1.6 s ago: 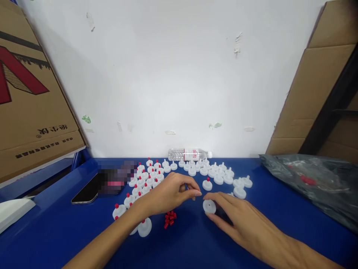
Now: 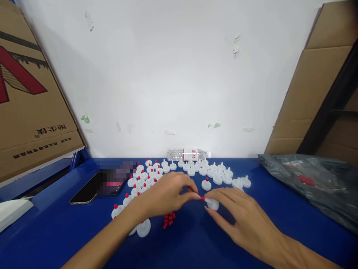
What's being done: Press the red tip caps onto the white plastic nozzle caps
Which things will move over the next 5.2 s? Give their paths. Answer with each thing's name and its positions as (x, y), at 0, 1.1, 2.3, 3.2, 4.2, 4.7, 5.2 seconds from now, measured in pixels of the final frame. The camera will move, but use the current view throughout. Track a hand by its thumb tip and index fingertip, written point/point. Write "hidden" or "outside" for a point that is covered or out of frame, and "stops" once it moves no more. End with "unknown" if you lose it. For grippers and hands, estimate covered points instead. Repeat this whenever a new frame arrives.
white plastic nozzle cap: (213, 203) (207, 213) stops
red tip cap: (203, 199) (208, 205) stops
left hand: (197, 195)/(197, 199) (177, 182)/(180, 184) (212, 198)/(219, 199) (205, 198)/(217, 197) (211, 198)/(207, 217) (204, 187)/(195, 201) (164, 185)/(167, 190)
right hand: (213, 207)/(205, 199) (223, 195)/(221, 191) (218, 201)/(210, 174) (214, 204)/(209, 178) (220, 207)/(210, 188) (218, 201)/(209, 193) (218, 196)/(215, 198)

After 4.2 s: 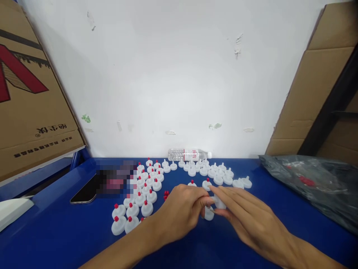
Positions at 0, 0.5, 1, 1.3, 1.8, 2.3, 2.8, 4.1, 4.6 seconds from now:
white plastic nozzle cap: hidden hidden hidden hidden (237, 188) (230, 188) (220, 192) (227, 190) (228, 189)
red tip cap: hidden (207, 195) (213, 195) stops
red tip cap: hidden hidden hidden hidden hidden hidden (203, 182) (217, 190) (223, 186)
left hand: (212, 198)/(208, 217) (205, 187)/(196, 201) (165, 185)/(167, 190) (160, 189)/(168, 190) (161, 190)/(167, 193) (165, 183)/(167, 186) (200, 188)/(206, 186) (190, 180)/(187, 187) (162, 182)/(165, 188)
right hand: (221, 207)/(211, 188) (219, 201)/(210, 193) (219, 196)/(216, 198) (216, 195)/(212, 192) (236, 190)/(237, 187) (227, 191)/(231, 187) (217, 198)/(214, 184) (223, 189)/(219, 187) (223, 187)/(223, 188)

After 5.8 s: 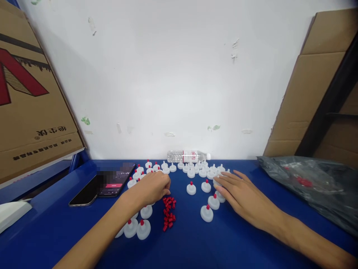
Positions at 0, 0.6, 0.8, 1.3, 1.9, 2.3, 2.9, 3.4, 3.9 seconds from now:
white plastic nozzle cap: (217, 182) (223, 187) (221, 185) (220, 186) (218, 195) (216, 197) (215, 202) (224, 183) (216, 186)
red tip cap: hidden hidden hidden hidden (202, 190) (204, 194) (212, 180) (218, 170) hidden
left hand: (167, 193)/(167, 194) (166, 190)/(168, 194) (166, 190)/(167, 193) (174, 184)/(179, 186) (203, 192)/(203, 193) (207, 197)/(206, 196) (211, 200)/(206, 220) (183, 185)/(186, 188) (166, 197)/(169, 199)
right hand: (219, 189)/(212, 181) (220, 189)/(215, 183) (221, 189)/(213, 182) (220, 192)/(213, 180) (217, 202)/(208, 185) (221, 205)/(212, 196) (224, 210)/(215, 212) (222, 185)/(214, 180) (219, 185)/(209, 184)

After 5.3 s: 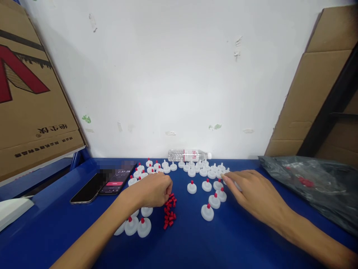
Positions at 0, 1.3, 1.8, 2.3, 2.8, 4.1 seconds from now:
white plastic nozzle cap: (225, 178) (216, 196) (216, 194) (221, 187) (225, 182) (225, 182)
white plastic nozzle cap: (240, 184) (240, 184) (240, 184) (239, 184) (239, 185) (219, 197)
red tip cap: hidden (204, 193) (207, 191) (217, 183) (226, 176) (226, 176)
left hand: (162, 197)/(165, 201) (205, 197)/(206, 195) (201, 192)/(201, 194) (164, 194)/(167, 196) (158, 196)/(163, 203) (210, 193)/(211, 195)
right hand: (225, 178)/(226, 184) (221, 207)/(217, 202) (221, 204)/(210, 200) unknown

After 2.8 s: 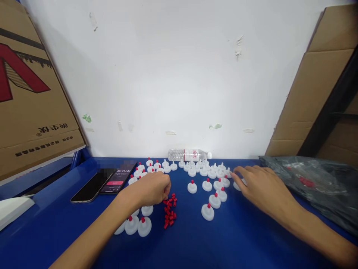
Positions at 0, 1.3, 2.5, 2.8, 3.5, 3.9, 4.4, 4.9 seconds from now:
white plastic nozzle cap: (239, 185) (219, 197) (201, 194) (194, 201) stops
white plastic nozzle cap: (248, 182) (248, 182) (248, 182) (248, 182) (244, 178) (225, 178) (220, 195) (219, 197)
red tip cap: hidden (209, 192) (196, 190) (194, 194) stops
red tip cap: hidden hidden hidden hidden hidden (193, 180) (206, 192) (207, 194)
left hand: (159, 195)/(163, 202) (210, 192)/(211, 194) (197, 194)/(196, 197) (186, 187)/(187, 190) (172, 193)/(173, 197) (190, 184)/(193, 184) (207, 194)/(212, 193) (209, 197)/(211, 195)
right hand: (234, 175)/(237, 179) (219, 204)/(213, 192) (229, 174)/(221, 169) unknown

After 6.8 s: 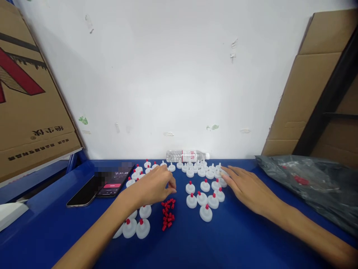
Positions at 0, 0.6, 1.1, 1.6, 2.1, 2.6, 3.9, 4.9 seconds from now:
white plastic nozzle cap: hidden (226, 174) (227, 171) (215, 189) (215, 196) (216, 202) hidden (228, 176)
red tip cap: hidden hidden hidden (200, 183) (203, 192) hidden hidden hidden
left hand: (174, 190)/(176, 195) (169, 197)/(172, 203) (184, 178)/(188, 180) (200, 184)/(204, 184) (199, 193)/(201, 200) (202, 197)/(203, 211) (174, 185)/(174, 192) (167, 191)/(170, 194)
right hand: (223, 178)/(220, 168) (223, 181)/(223, 172) (224, 175)/(222, 168) (218, 198)/(210, 183) (221, 206)/(220, 208) (228, 212)/(221, 222) (228, 168)/(226, 170) (225, 165)/(218, 163)

